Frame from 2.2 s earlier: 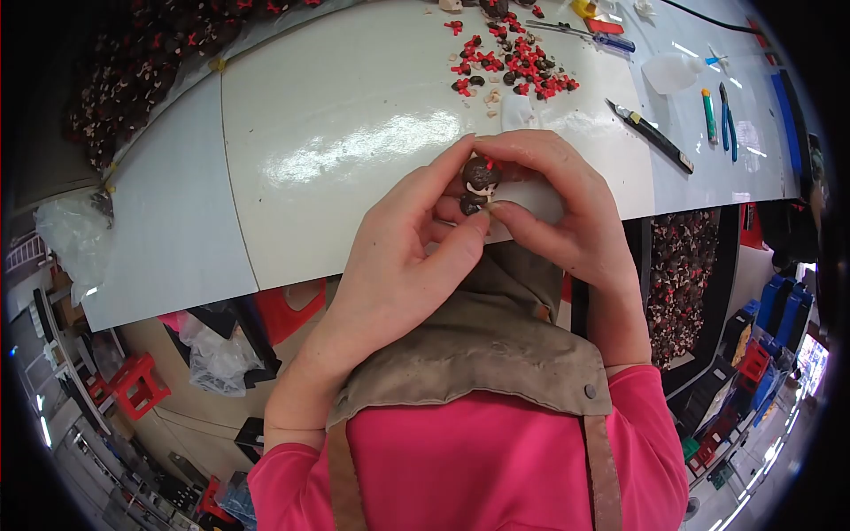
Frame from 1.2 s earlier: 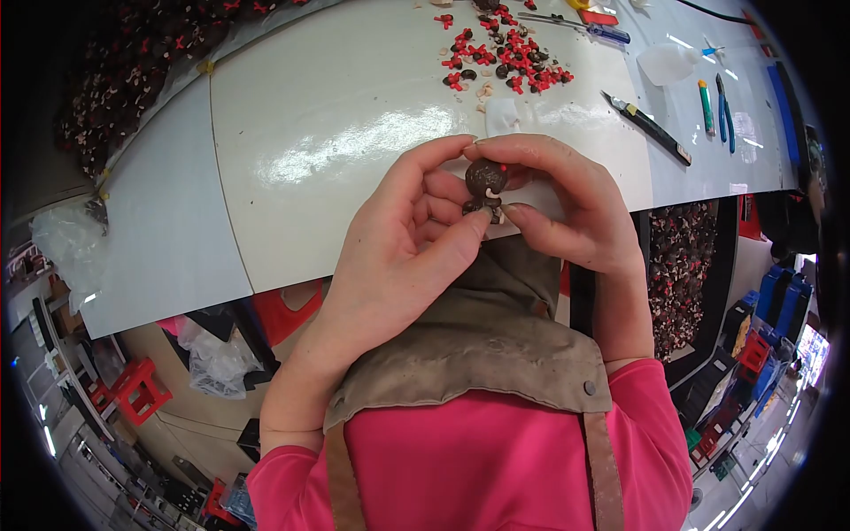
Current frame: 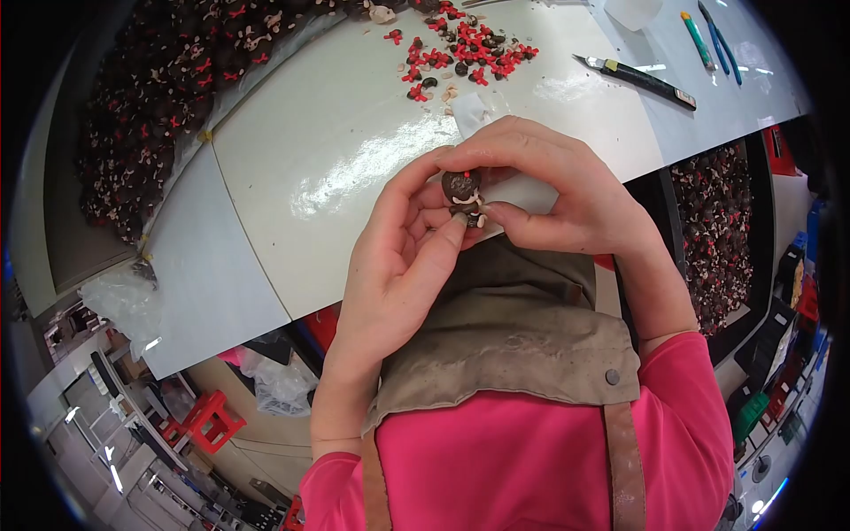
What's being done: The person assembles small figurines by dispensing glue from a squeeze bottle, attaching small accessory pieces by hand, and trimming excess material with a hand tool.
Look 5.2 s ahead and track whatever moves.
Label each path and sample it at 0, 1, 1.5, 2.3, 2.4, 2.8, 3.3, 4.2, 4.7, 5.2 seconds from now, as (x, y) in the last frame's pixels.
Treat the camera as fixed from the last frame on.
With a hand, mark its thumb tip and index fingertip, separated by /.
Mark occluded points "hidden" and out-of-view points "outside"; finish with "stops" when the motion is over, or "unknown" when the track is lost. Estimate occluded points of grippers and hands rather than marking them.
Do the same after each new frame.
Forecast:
brown doll figurine with red bow: (464, 195) (463, 192) (465, 191) (501, 168) (508, 169) (508, 165) (508, 168) (517, 173) (513, 172) (495, 179)
left hand: (454, 225)/(445, 154) (469, 225)/(439, 154) (473, 220)/(445, 160) (532, 216)/(476, 112) (537, 215)/(488, 111) (543, 210)/(490, 112) (541, 210)/(492, 116) (538, 217)/(497, 122) (521, 233)/(474, 139) (500, 195)/(470, 124)
right hand: (509, 214)/(449, 166) (508, 213)/(446, 158) (496, 207)/(451, 158) (533, 189)/(491, 120) (539, 189)/(493, 120) (540, 182)/(494, 122) (543, 185)/(493, 128) (549, 191)/(507, 127) (548, 180)/(518, 111) (551, 199)/(505, 149)

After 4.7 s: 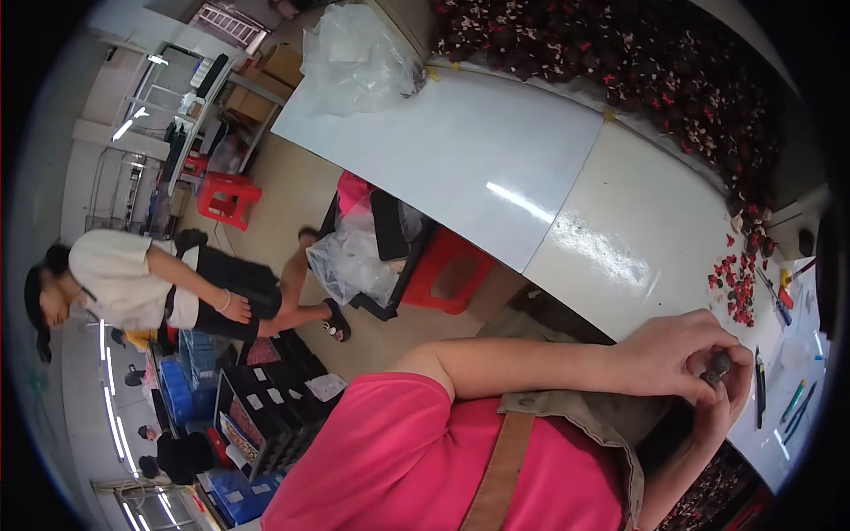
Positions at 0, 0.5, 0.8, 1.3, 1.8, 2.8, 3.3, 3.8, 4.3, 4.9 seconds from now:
left hand: (706, 394)/(733, 345) (693, 368)/(719, 328) (716, 376)/(729, 333) (727, 400)/(744, 365) (723, 408)/(741, 369) (714, 388)/(735, 346) (697, 389)/(727, 344) (693, 393)/(728, 351) (694, 390)/(730, 347) (704, 378)/(727, 323)

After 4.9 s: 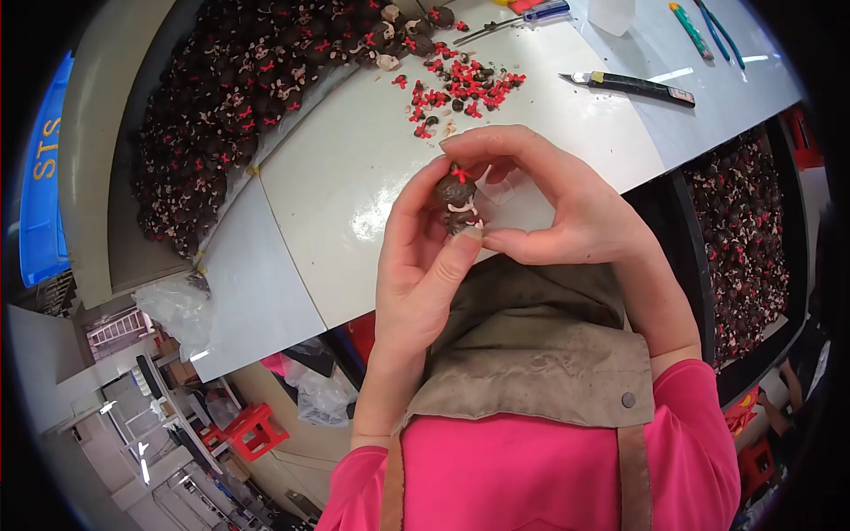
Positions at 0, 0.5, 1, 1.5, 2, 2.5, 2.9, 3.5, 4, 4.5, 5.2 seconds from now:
brown doll figurine with red bow: (458, 199) (456, 200) (454, 203) (451, 206) (457, 218) (456, 217) (455, 218) (457, 220) (449, 214) (458, 214) (629, 214)
left hand: (475, 233)/(435, 156) (457, 224)/(436, 156) (440, 220)/(443, 159) (434, 216)/(439, 158) (419, 211)/(449, 164) (413, 211)/(445, 160) (406, 213)/(439, 162) (412, 222)/(468, 179) (387, 210)/(477, 187) (401, 207)/(480, 184) (440, 265)/(469, 205)
right hand: (493, 230)/(454, 148) (483, 228)/(441, 166) (475, 233)/(445, 171) (473, 239)/(461, 165) (476, 242)/(464, 183) (469, 245)/(453, 183) (474, 245)/(457, 183) (466, 246)/(468, 190) (470, 228)/(457, 188) (471, 229)/(460, 190) (608, 237)/(608, 197)

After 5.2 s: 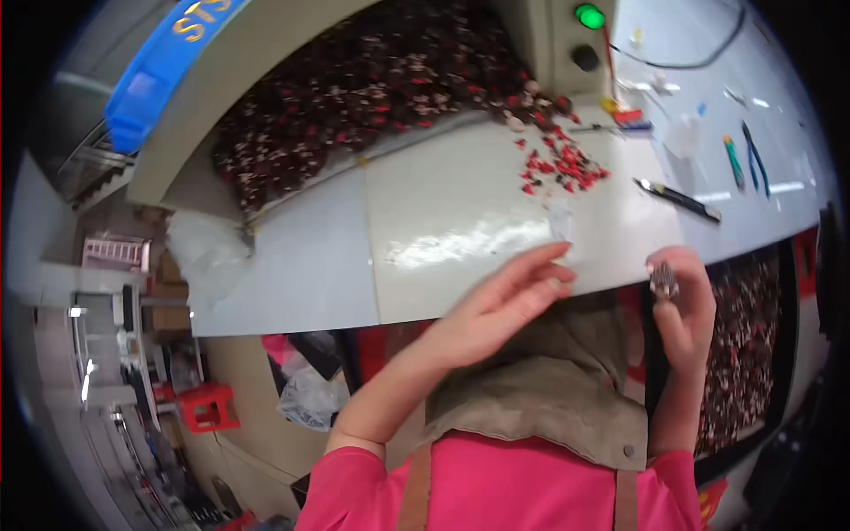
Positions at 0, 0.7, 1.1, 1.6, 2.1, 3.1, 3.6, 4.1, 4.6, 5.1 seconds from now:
brown doll figurine with red bow: (664, 281) (568, 256) (564, 246) stops
left hand: (547, 279)/(561, 250) (549, 264)/(553, 217) (550, 258)/(552, 208) (555, 256)/(549, 207) (558, 257)/(550, 211) (552, 252)/(543, 206) (551, 254)/(544, 208) stops
right hand: (646, 297)/(654, 267) (578, 275)/(575, 230) (573, 263)/(563, 223) (569, 261)/(561, 231) (568, 260)/(565, 226) (568, 270)/(568, 227) (564, 270)/(567, 226) (564, 269)/(564, 228) (564, 270)/(564, 229) (564, 261)/(565, 222)

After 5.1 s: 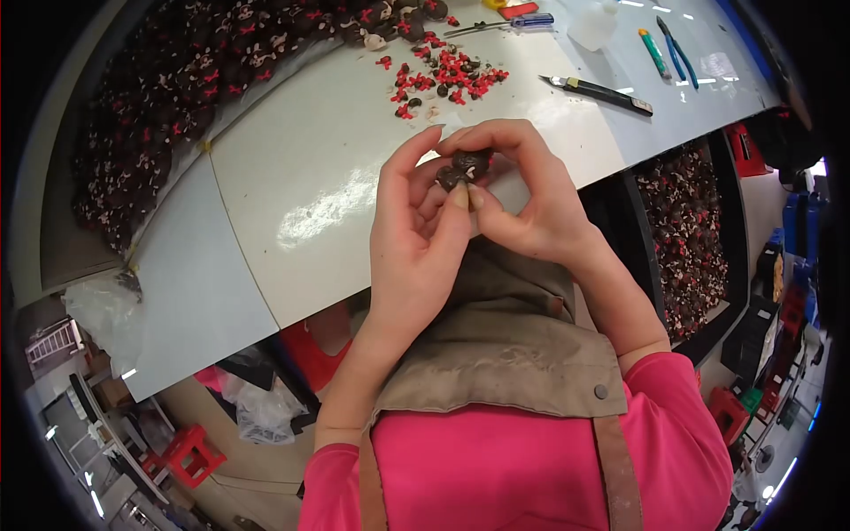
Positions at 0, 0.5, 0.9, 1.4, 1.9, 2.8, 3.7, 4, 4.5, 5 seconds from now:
brown doll figurine with red bow: (464, 169) (467, 169) (465, 172) (461, 169) (451, 157) (442, 165) (419, 160) (421, 166) (423, 168) (428, 172)
glue squeeze bottle with blue nozzle: (594, 25) (594, 25) (594, 25) (594, 25) (594, 25) (594, 25) (594, 25) (598, 28) (602, 154) (566, 160)
left hand: (460, 195)/(431, 133) (464, 196)/(433, 132) (464, 199)/(433, 131) (452, 194)/(423, 128) (445, 184)/(425, 122) (451, 192)/(426, 120) (433, 183)/(403, 112) (441, 195)/(409, 116) (438, 196)/(410, 117) (440, 207)/(416, 120)
right hand: (474, 191)/(463, 141) (478, 194)/(468, 144) (476, 194)/(467, 146) (469, 196)/(468, 141) (473, 181)/(479, 133) (479, 175)/(459, 138) (641, 32)/(655, 18) (574, 34)/(580, 24) (572, 196)/(576, 138) (550, 197)/(552, 140)

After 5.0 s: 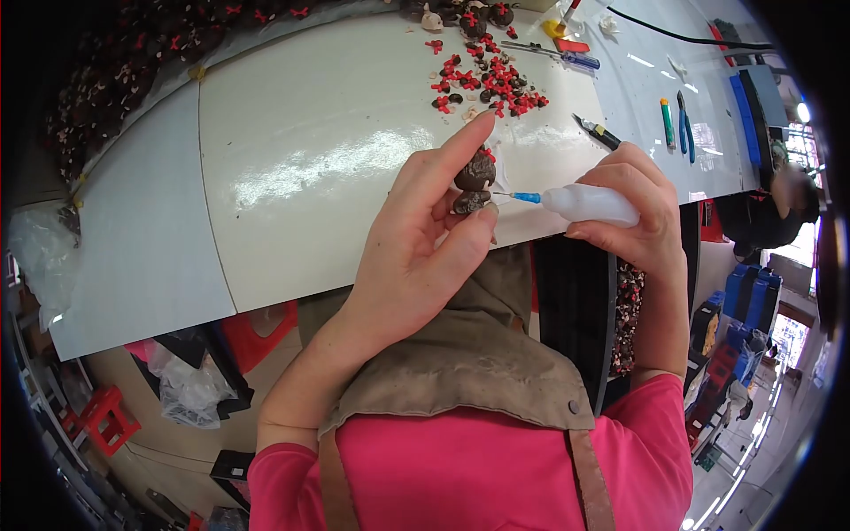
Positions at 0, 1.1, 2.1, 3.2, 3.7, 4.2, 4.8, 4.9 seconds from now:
glue squeeze bottle with blue nozzle: (590, 204) (590, 207) (636, 92) stops
green lighter: (667, 125) (667, 125) hidden (668, 113) (703, 99) (692, 85) stops
left hand: (477, 221)/(476, 121) (483, 223)/(484, 128) (463, 209)/(487, 139) stops
right hand: (566, 235)/(586, 184) (573, 227)/(592, 189) (624, 89)/(627, 76) (671, 119)/(675, 103) (716, 94)/(697, 102) (707, 72)/(693, 89) stops

